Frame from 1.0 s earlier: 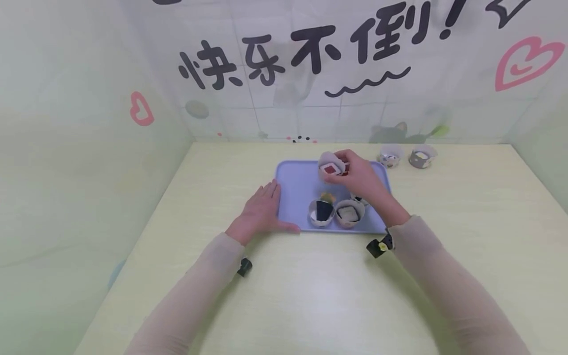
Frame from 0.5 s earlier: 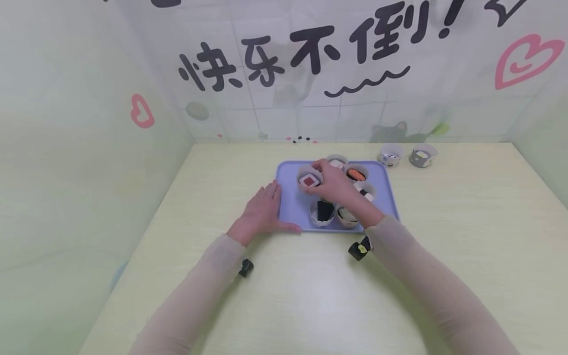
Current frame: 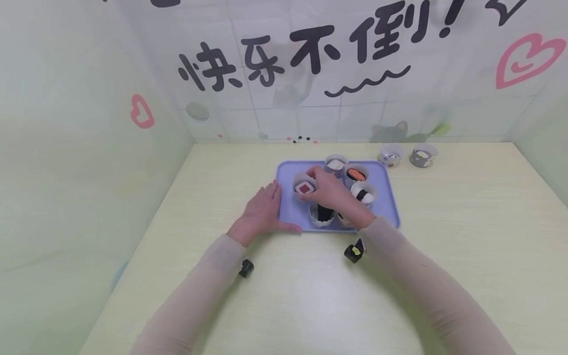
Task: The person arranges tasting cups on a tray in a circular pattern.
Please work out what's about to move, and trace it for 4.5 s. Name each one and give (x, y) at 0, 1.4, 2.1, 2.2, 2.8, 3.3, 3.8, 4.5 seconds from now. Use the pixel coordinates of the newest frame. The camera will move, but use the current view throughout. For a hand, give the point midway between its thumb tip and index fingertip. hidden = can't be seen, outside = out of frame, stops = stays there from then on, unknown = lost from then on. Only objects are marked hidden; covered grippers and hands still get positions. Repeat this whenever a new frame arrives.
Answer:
right hand: (296, 186) (302, 186) (318, 180) (322, 180) (353, 170) (380, 154) (399, 144) (423, 137)

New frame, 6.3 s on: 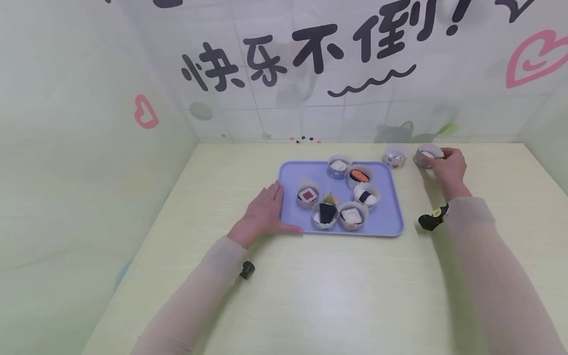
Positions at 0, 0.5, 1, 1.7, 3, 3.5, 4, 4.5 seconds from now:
tasting cup with yellow-centered sushi: (429, 156) (426, 151) (413, 141) (362, 143) (311, 176) (308, 179) stops
right hand: (425, 153) (421, 148) (408, 137) (357, 139) (304, 173) (302, 175) (310, 166) (325, 154)

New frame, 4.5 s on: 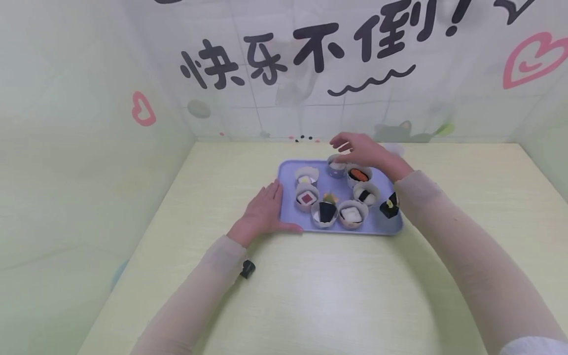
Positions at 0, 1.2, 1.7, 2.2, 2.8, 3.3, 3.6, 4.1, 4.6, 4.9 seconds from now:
tasting cup with white patterned sushi: (394, 150) (394, 150) (391, 154) (392, 153) (392, 154) (392, 147) (380, 138) (348, 140) (322, 152) (319, 154)
right hand: (325, 153) (383, 135) (387, 141) (386, 146) (387, 151) (386, 142) (374, 132) (342, 136) (314, 149) (311, 153)

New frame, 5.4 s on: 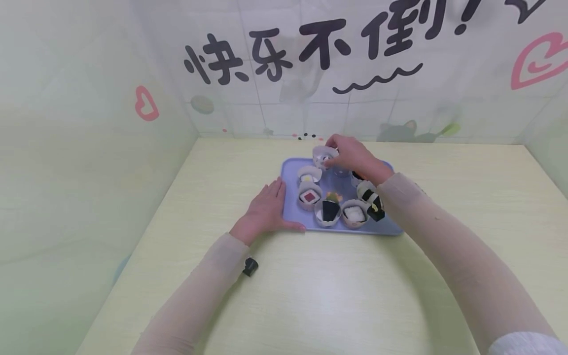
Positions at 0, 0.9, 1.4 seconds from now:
tasting cup with white patterned sushi: (325, 158) (322, 172) (323, 172)
right hand: (317, 157) (315, 168) (323, 159)

